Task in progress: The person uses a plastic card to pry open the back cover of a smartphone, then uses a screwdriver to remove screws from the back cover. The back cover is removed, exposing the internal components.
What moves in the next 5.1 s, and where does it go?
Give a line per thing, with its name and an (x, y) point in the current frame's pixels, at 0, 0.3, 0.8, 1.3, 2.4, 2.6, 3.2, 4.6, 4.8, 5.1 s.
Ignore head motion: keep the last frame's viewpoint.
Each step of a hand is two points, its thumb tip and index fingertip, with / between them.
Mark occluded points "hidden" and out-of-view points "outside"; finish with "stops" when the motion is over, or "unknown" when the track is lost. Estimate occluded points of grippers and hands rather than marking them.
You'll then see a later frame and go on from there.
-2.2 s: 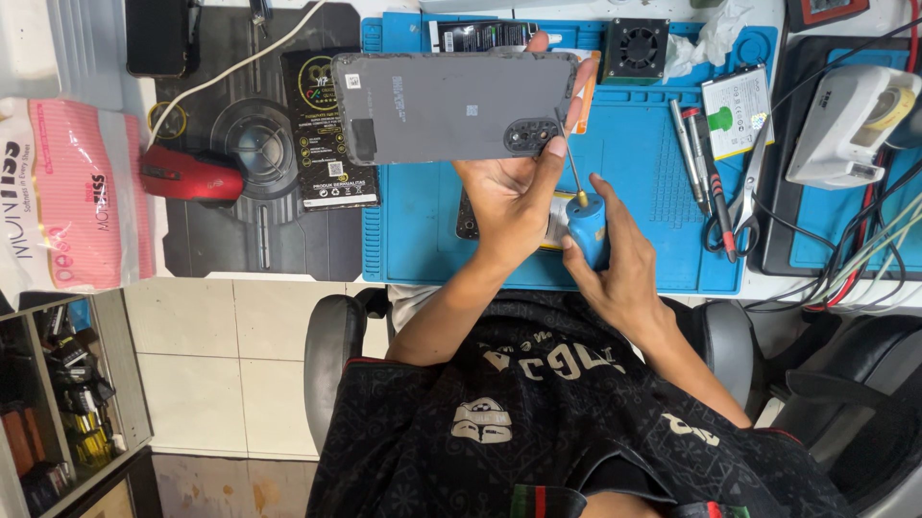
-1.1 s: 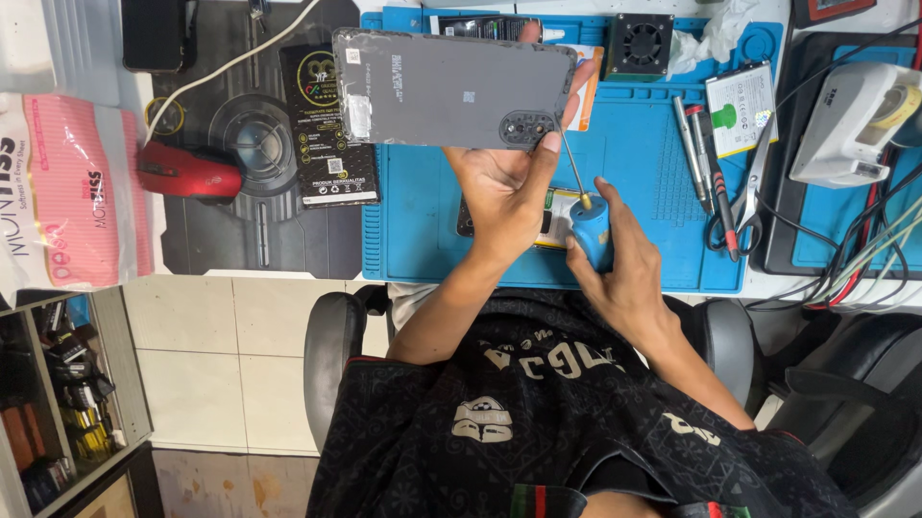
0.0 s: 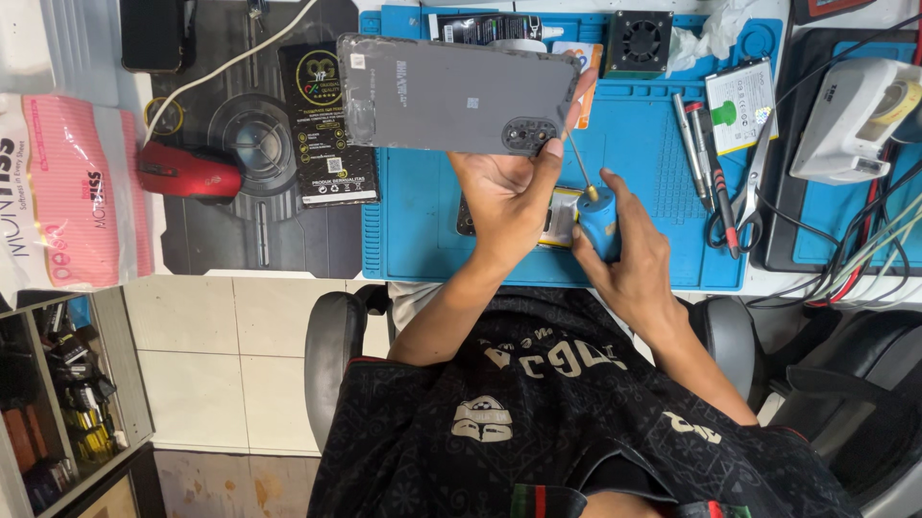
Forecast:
gray phone back cover: (458, 95) (463, 90) (464, 81) (465, 82) (459, 80) (460, 77) (462, 75) (472, 80) stops
blue rotary tool with metal shaft: (598, 216) (604, 218) (607, 217) (606, 221) (606, 211) (606, 213) (603, 212) (620, 205) (625, 201) (618, 207)
left hand: (560, 146)/(494, 97) (565, 131)/(507, 101) (562, 126)/(510, 92) (565, 129)/(509, 94) (558, 131)/(499, 91) (559, 134)/(501, 90) (562, 139)/(510, 93) (566, 144)/(524, 94) (568, 146)/(523, 97) (566, 144)/(530, 96)
right hand: (577, 232)/(613, 171) (581, 231)/(616, 172) (588, 229)/(619, 172) (587, 232)/(617, 176) (588, 223)/(615, 166) (588, 225)/(615, 169) (587, 224)/(612, 168) (600, 220)/(625, 164) stops

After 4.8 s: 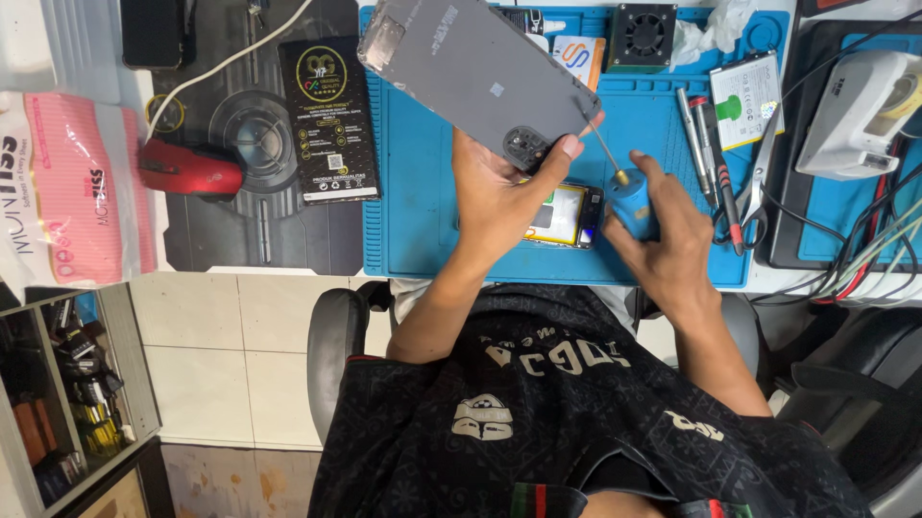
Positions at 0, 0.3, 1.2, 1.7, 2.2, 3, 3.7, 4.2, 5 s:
gray phone back cover: (477, 73) (477, 75) (479, 72) (494, 53) (500, 50) (515, 49) (527, 51) (537, 53) (548, 57)
blue rotary tool with metal shaft: (628, 199) (622, 204) (618, 208) (619, 215) (614, 211) (619, 208) (619, 209) (627, 206) (635, 196)
left hand: (571, 142)/(525, 93) (568, 140)/(533, 92) (562, 128)/(536, 99) (544, 124)/(558, 92) (556, 132)/(555, 93) (557, 127)/(546, 85) (562, 130)/(548, 81) (562, 134)/(546, 79) (566, 137)/(563, 93)
right hand: (610, 212)/(635, 156) (605, 216)/(631, 159) (607, 217)/(631, 162) (598, 232)/(630, 162) (594, 228)/(630, 160) (607, 218)/(631, 162) (609, 219)/(632, 163) (615, 215)/(636, 158) (624, 206)/(643, 150)

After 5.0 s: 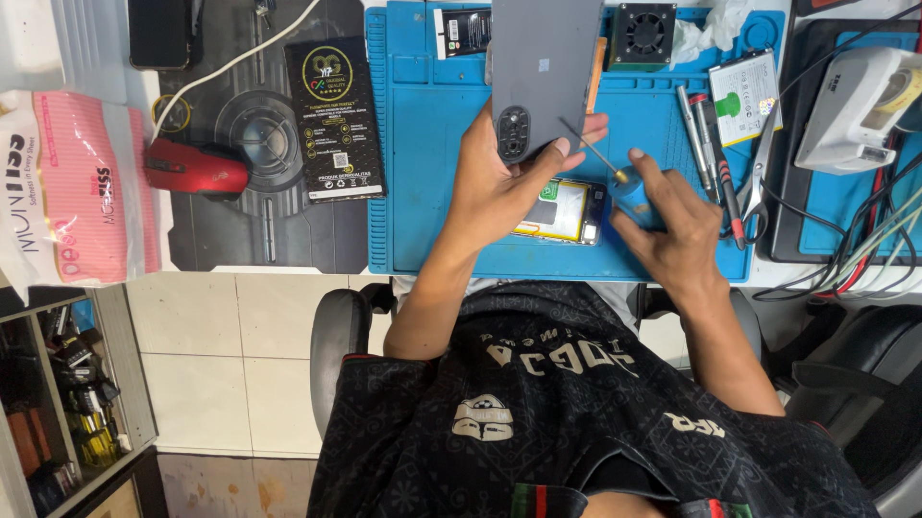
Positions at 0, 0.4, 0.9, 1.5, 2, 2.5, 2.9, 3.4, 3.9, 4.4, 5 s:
gray phone back cover: (545, 55) (549, 58) (516, 59) (539, 75) (540, 76) (548, 80) (552, 83) (533, 94) (546, 110) (544, 113) (535, 107)
left hand: (562, 133)/(560, 90) (568, 141)/(574, 102) (554, 126)/(567, 106) (553, 134)/(507, 43) (551, 138)/(533, 54) (553, 145)/(542, 64) (555, 150)/(552, 69) (546, 134)/(545, 110) (546, 141)/(540, 70) (544, 143)/(550, 78) (549, 130)/(551, 88)

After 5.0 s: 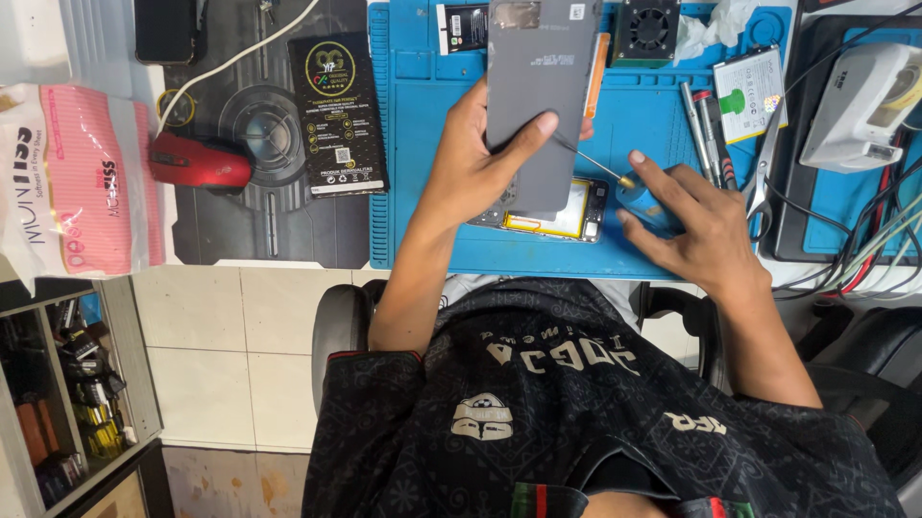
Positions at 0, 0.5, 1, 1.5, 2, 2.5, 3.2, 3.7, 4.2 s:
gray phone back cover: (539, 101) (542, 112) (548, 124) (541, 134) (538, 159) (536, 163) (536, 173) (531, 184) (517, 189)
blue rotary tool with metal shaft: (641, 197) (643, 190) (647, 188) (654, 189) (646, 191) (648, 185) (655, 179) (662, 183) (662, 182)
left hand: (552, 124)/(555, 82) (553, 124)/(556, 65) (560, 138)/(571, 78) (555, 142)/(575, 96) (559, 137)/(578, 90) (558, 142)/(579, 97) (563, 151)/(587, 110) (559, 168)/(587, 106) (547, 181)/(588, 129)
right hand: (627, 213)/(637, 152) (635, 208)/(650, 140) (636, 204)/(650, 141) (639, 203)/(653, 141) (636, 212)/(642, 149) (635, 206)/(644, 145) (643, 200)/(650, 140) (653, 201)/(662, 143) (653, 210)/(658, 145)

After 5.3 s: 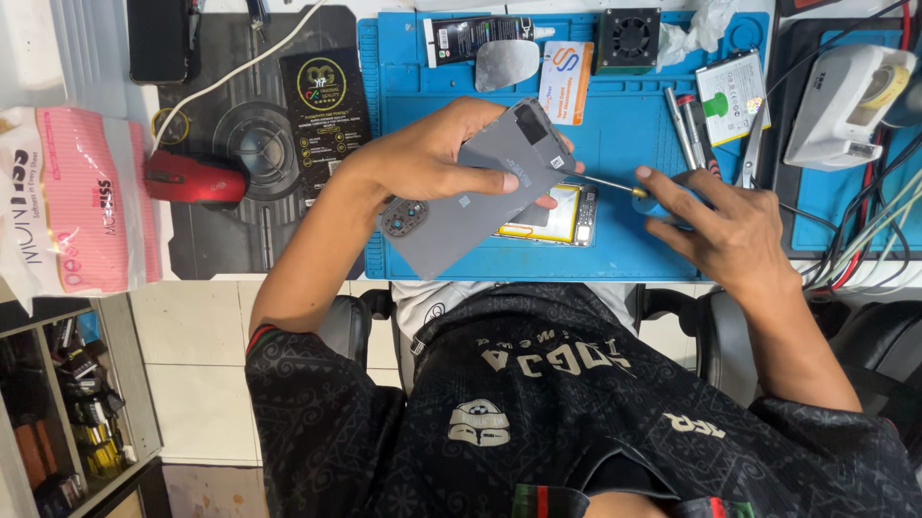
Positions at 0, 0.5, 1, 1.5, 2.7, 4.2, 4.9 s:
gray phone back cover: (477, 190) (480, 192) (480, 194) (490, 178) (530, 157) (480, 198) (473, 199)
blue rotary tool with metal shaft: (651, 199) (652, 198) (646, 196) (635, 199) (637, 183) stops
left hand: (512, 194)/(559, 153) (517, 196)/(564, 157) (516, 202)/(561, 164) (526, 151)/(562, 139) (532, 105)/(570, 119) (527, 163)/(563, 145) (520, 170)/(558, 156)
right hand: (651, 223)/(644, 169) (645, 222)/(638, 169) (641, 224)/(633, 169) (623, 231)/(618, 174) (627, 211)/(632, 147) (644, 214)/(636, 159) (637, 212)/(627, 158)

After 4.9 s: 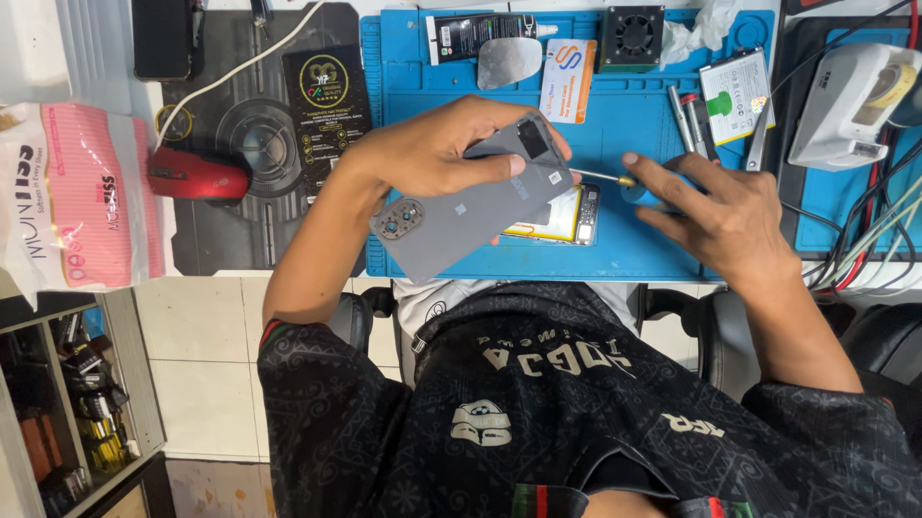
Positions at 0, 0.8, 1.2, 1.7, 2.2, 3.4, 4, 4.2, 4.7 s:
left hand: (520, 169)/(559, 156) (510, 159)/(552, 141) (510, 168)/(549, 153) (509, 172)/(548, 159) (521, 178)/(559, 163) (524, 181)/(562, 166) (524, 186)/(563, 173) (529, 188)/(567, 174) (523, 184)/(558, 171)

